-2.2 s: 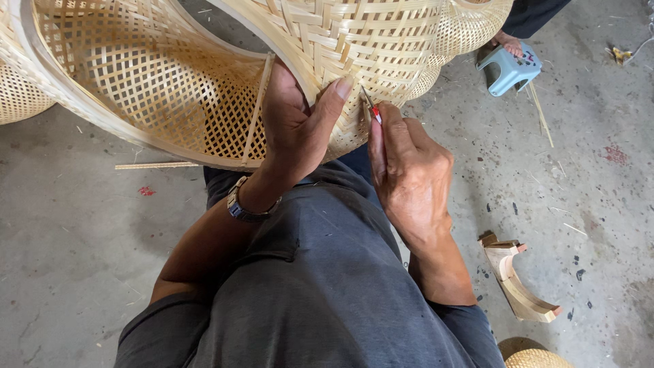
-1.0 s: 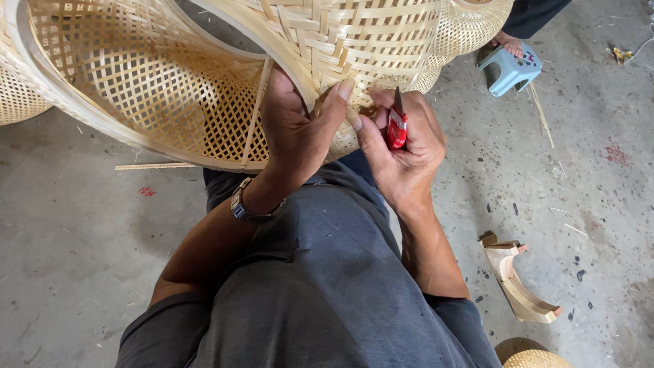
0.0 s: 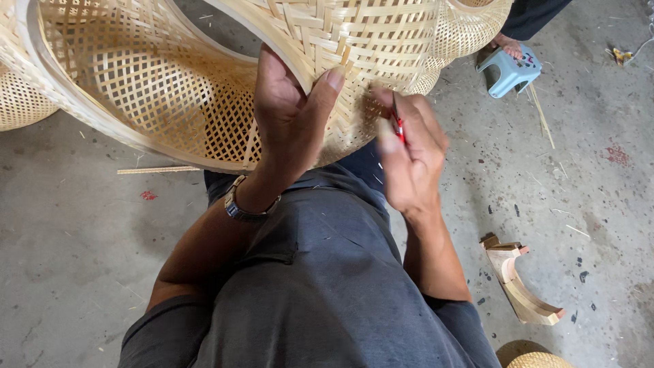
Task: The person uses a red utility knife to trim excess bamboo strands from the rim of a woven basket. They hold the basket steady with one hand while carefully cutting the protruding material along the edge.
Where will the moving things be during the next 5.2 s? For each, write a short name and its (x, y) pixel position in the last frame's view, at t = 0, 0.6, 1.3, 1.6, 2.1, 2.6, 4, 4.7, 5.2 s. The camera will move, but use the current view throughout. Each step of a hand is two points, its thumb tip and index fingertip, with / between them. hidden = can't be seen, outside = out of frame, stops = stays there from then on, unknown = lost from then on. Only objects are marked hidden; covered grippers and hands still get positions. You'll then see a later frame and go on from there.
red utility knife: (400, 126) (379, 121) (377, 119) (392, 107) (377, 123) (376, 118) (380, 116) (378, 120) (384, 115)
left hand: (334, 74)/(310, 39) (343, 83)/(311, 51) (343, 84)/(311, 48) (343, 87)/(309, 48) (347, 86)/(317, 55) (345, 86)/(315, 50) (347, 90)/(315, 57) (350, 92)/(315, 52) (355, 91)/(321, 51)
right hand: (379, 121)/(383, 89) (370, 135)/(386, 104) (376, 133)/(385, 107) (390, 116)/(398, 96) (374, 136)/(388, 106) (374, 134)/(387, 101) (376, 130)/(388, 102) (373, 134)/(384, 110) (382, 125)/(389, 112)

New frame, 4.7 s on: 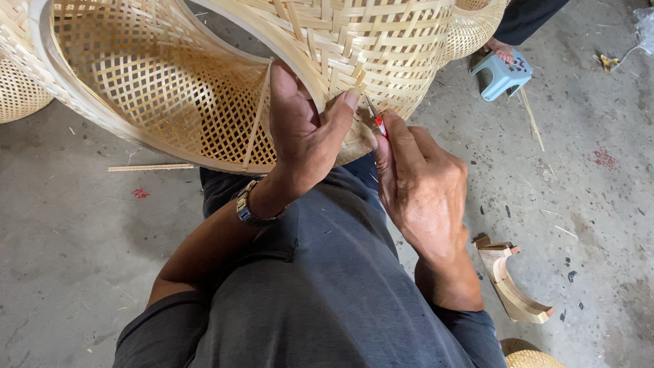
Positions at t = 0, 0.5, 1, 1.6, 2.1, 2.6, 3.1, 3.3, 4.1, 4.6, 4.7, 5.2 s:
left hand: (351, 95)/(317, 53) (355, 94)/(322, 53) (351, 94)/(321, 53) (355, 92)/(334, 59) (357, 88)/(341, 67) (357, 93)/(335, 61) (356, 97)/(334, 67) (357, 97)/(334, 68) (353, 92)/(321, 62) (354, 104)/(335, 76) (356, 103)/(336, 81) (362, 103)/(336, 70)
right hand: (374, 136)/(385, 113) (383, 128)/(390, 115) (381, 125)/(394, 107) (370, 128)/(392, 102) (374, 131)/(395, 103) (377, 131)/(392, 111) (377, 137)/(391, 114) (375, 138)/(390, 115) (362, 137)/(388, 110) (374, 142)/(386, 131) (378, 139)/(387, 129) (385, 133)/(394, 121)

